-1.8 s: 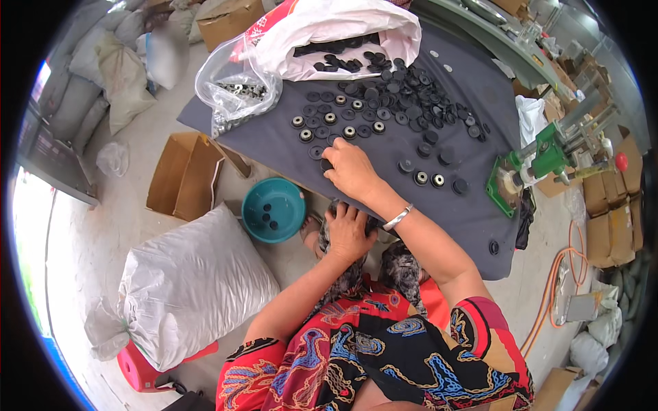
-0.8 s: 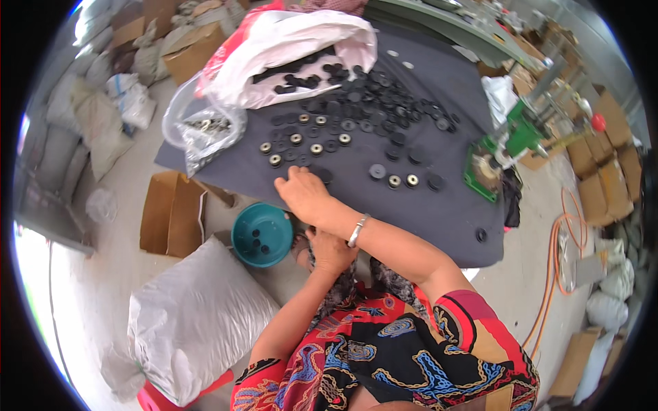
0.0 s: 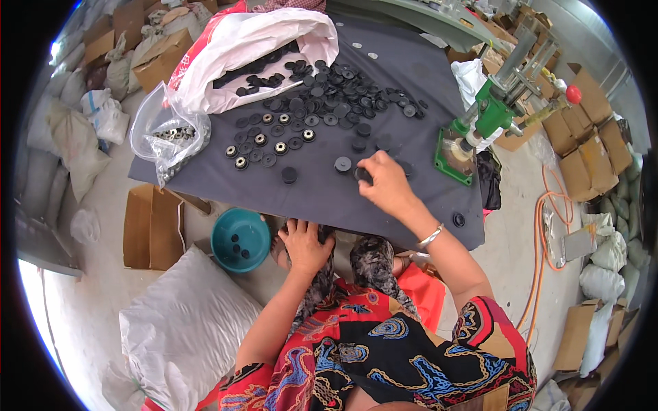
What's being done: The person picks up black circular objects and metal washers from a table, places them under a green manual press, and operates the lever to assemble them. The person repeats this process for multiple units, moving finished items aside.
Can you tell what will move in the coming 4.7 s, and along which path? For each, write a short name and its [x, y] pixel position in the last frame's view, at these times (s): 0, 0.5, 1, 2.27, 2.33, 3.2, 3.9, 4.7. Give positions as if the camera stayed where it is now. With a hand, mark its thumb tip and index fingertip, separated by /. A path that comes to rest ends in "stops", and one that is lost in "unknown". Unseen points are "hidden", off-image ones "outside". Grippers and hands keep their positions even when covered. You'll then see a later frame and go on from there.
right hand: [363, 184]/[362, 167] [364, 178]/[363, 163] [363, 178]/[363, 163] [316, 138]/[312, 125] [319, 132]/[315, 119] [323, 138]/[319, 126] [320, 138]/[319, 129] [298, 151]/[296, 150]

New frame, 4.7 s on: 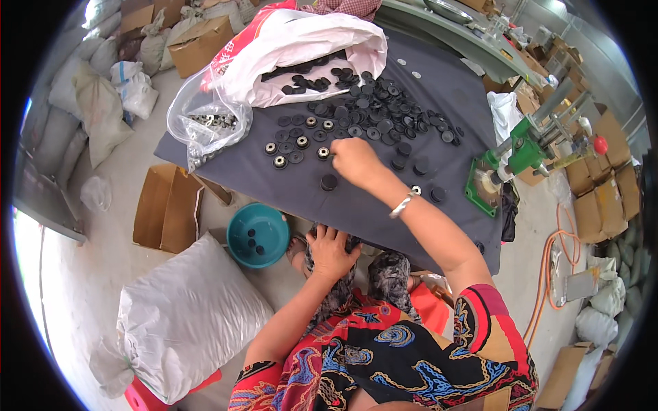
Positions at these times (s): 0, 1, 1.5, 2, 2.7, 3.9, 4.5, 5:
black plastic disc: [295, 157] [295, 157] [295, 157] [295, 157] [297, 157] [326, 151] hidden hidden
right hand: [339, 158]/[337, 156] [419, 197]/[415, 182] [418, 198]/[417, 182] [320, 176]/[317, 162] [304, 167]/[301, 160] [332, 156]/[324, 146] [332, 142]/[328, 134] [328, 139]/[327, 135]

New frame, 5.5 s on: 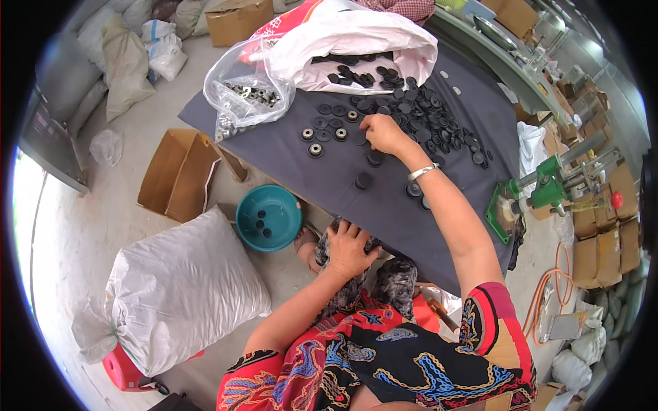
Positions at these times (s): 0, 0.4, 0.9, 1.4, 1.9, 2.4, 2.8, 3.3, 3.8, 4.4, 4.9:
black plastic disc: [359, 137] [360, 135] [339, 132] [344, 133] hidden hidden hidden hidden hidden hidden hidden
black plastic disc: [323, 136] [323, 136] [323, 136] [323, 136] [327, 138] [328, 146] [333, 154] [314, 147] [315, 150] [324, 164] [324, 164]
right hand: [365, 134]/[362, 127] [361, 144]/[358, 132] [340, 141]/[339, 127] [345, 139]/[345, 127] [337, 143]/[334, 142] [330, 154]/[324, 139] [338, 160]/[333, 146] [318, 152]/[314, 139] [319, 159]/[318, 144] [324, 127]/[320, 123] [325, 138]/[323, 123]

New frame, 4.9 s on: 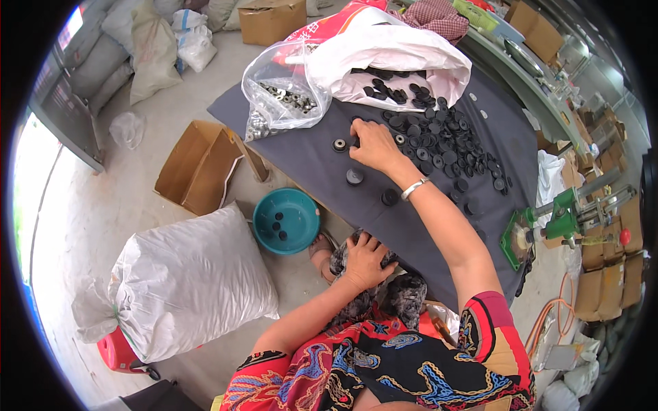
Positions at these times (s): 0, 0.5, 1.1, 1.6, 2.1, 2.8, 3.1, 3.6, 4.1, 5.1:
black plastic disc: [353, 141] [350, 139] [340, 142] [336, 150] stops
black plastic disc: hidden hidden hidden hidden hidden [350, 135] [357, 143] [384, 127] [379, 133] [378, 134]
right hand: [356, 149]/[355, 135] [350, 145]/[349, 135] [339, 148]/[342, 141] [369, 133]/[368, 127] [370, 131]/[372, 127] [353, 145]/[349, 127] [358, 154]/[358, 145] [383, 134]/[384, 123] [379, 137]/[381, 129] [410, 162]/[412, 149]

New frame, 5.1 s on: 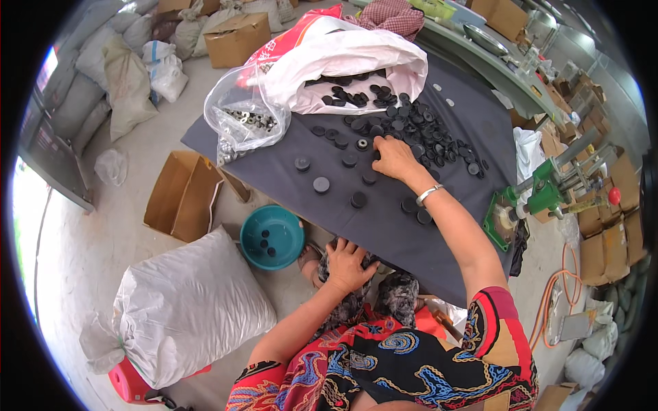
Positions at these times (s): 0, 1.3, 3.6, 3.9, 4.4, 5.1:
black plastic disc: [377, 155] [365, 141] [369, 148] stops
black disc stack: [459, 225] [459, 225] [459, 225] [459, 225] [463, 218] [502, 212]
left hand: [375, 264]/[368, 243] [375, 265]/[369, 245] [399, 270]/[391, 268] [443, 240]/[449, 228] [457, 227]/[469, 209] [495, 218]/[507, 190]
right hand: [379, 163]/[379, 149] [367, 146]/[364, 137] [614, 185]/[621, 182] [615, 170]/[615, 168] [615, 170]/[608, 168] [611, 164]/[607, 170]

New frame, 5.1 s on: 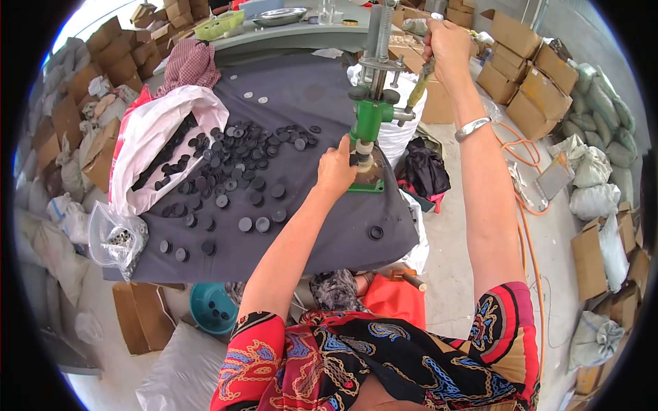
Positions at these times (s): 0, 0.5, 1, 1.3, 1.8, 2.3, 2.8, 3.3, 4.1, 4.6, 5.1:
press lever with red knob: [425, 74] [426, 72] [430, 98] [424, 123] [424, 145] [434, 82] [435, 83] [436, 81] [434, 82] [434, 94] [420, 153]
black disc stack: [354, 159] [356, 158] [363, 159] [360, 160] hidden hidden hidden [325, 179] hidden hidden hidden
black disc stack: [278, 191] [278, 191] [278, 191] [278, 191] hidden hidden hidden hidden [353, 158] [363, 158] hidden
left hand: [352, 169]/[345, 136] [355, 166]/[346, 133] [366, 162]/[343, 130] [365, 163]/[343, 132] [285, 191]/[284, 186] [319, 188]/[319, 182] [335, 196]/[327, 172] [326, 190]/[313, 163] [356, 167]/[339, 133] [365, 163]/[344, 131] [323, 190]/[319, 168]
right hand: [426, 20]/[426, 31] [429, 21]/[428, 34] [447, 52]/[444, 69] [451, 110]/[445, 122] [440, 147]/[436, 159] [444, 33]/[440, 50] [444, 34]/[439, 48] [444, 34]/[438, 46] [443, 34]/[440, 48] [449, 50]/[445, 66] [423, 184]/[423, 191]

